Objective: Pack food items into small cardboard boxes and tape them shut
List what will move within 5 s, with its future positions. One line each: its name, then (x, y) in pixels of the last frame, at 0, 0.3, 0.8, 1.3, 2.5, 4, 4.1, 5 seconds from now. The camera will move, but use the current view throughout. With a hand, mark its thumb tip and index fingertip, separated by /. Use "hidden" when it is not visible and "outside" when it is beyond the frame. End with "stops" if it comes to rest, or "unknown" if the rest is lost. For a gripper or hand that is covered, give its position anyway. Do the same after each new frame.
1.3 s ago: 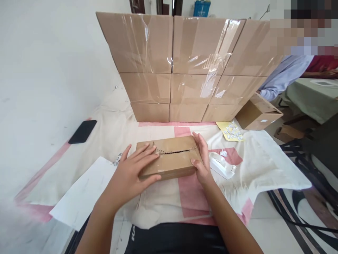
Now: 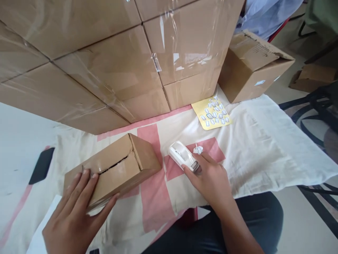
small cardboard box with purple pack inside: (114, 169) (113, 173) (113, 171) (102, 180) stops
white tape dispenser: (184, 157) (184, 158) (183, 160) (182, 168) (187, 160) (186, 164) (186, 165) (191, 165)
left hand: (114, 193)/(95, 174) (109, 195)/(94, 180) (112, 194)/(95, 179) (154, 214)/(154, 206) (200, 170)/(188, 148) (193, 170)/(185, 149) (194, 170)/(185, 149) (199, 173)/(187, 148)
right hand: (186, 164)/(191, 157) (188, 162)/(190, 158) (189, 159)/(189, 159) (190, 153)/(193, 157) (203, 152)/(201, 157) (182, 161)/(185, 176) (182, 164)/(186, 178) (188, 182)/(197, 178)

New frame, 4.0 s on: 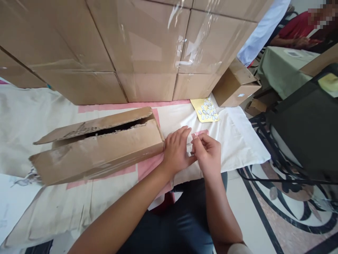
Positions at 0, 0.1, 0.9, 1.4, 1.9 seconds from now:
right hand: (193, 136)/(194, 148) (193, 138)/(194, 150) (194, 154)/(199, 152) (195, 163)/(199, 160) (197, 158)/(196, 155)

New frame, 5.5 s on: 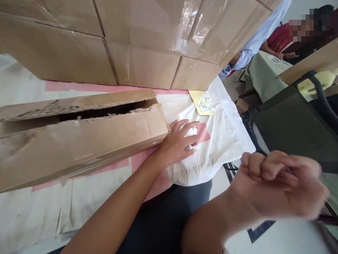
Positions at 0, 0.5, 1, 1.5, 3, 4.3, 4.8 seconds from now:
strip of clear tape: hidden (198, 151) (198, 159) (198, 157) (192, 153) outside hidden
left hand: (192, 146)/(192, 147) (198, 148)/(193, 137) (198, 147)/(198, 131) (195, 148)/(199, 130) (192, 148)/(199, 131) outside unknown
right hand: (297, 165)/(282, 168) (201, 141)/(206, 156) (193, 147)/(197, 159) (193, 147)/(198, 159) (192, 149)/(190, 157) outside unknown

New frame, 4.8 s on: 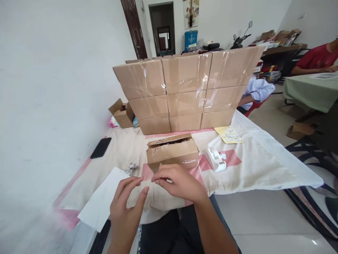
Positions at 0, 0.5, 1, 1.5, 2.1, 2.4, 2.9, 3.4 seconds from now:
strip of clear tape: (147, 180) (152, 175) (138, 166) (146, 154) (155, 151) (154, 150) (155, 145) (155, 147)
left hand: (144, 186)/(143, 180) (149, 175)/(152, 175) (134, 163)/(138, 169) (146, 142)/(145, 156) (156, 149)/(151, 151) (155, 154)/(152, 149) (158, 145)/(153, 142) (155, 156)/(148, 141)
right hand: (156, 181)/(150, 186) (157, 176)/(150, 180) (172, 158)/(168, 148) (168, 151)/(169, 143) stops

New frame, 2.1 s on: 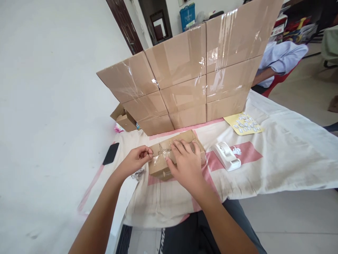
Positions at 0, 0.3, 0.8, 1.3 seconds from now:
strip of clear tape: (154, 156) (154, 154) (155, 148) (155, 151)
left hand: (154, 153)/(151, 156) (155, 159)/(152, 154) (156, 149)/(153, 145) (154, 161)/(149, 144)

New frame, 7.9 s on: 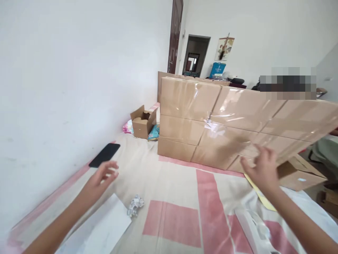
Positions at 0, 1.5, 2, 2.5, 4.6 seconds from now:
empty cardboard box with notched flaps: (144, 123) (103, 165) (209, 234) (207, 234) outside
right hand: (240, 158)/(252, 145) (122, 205)/(117, 179) outside outside outside

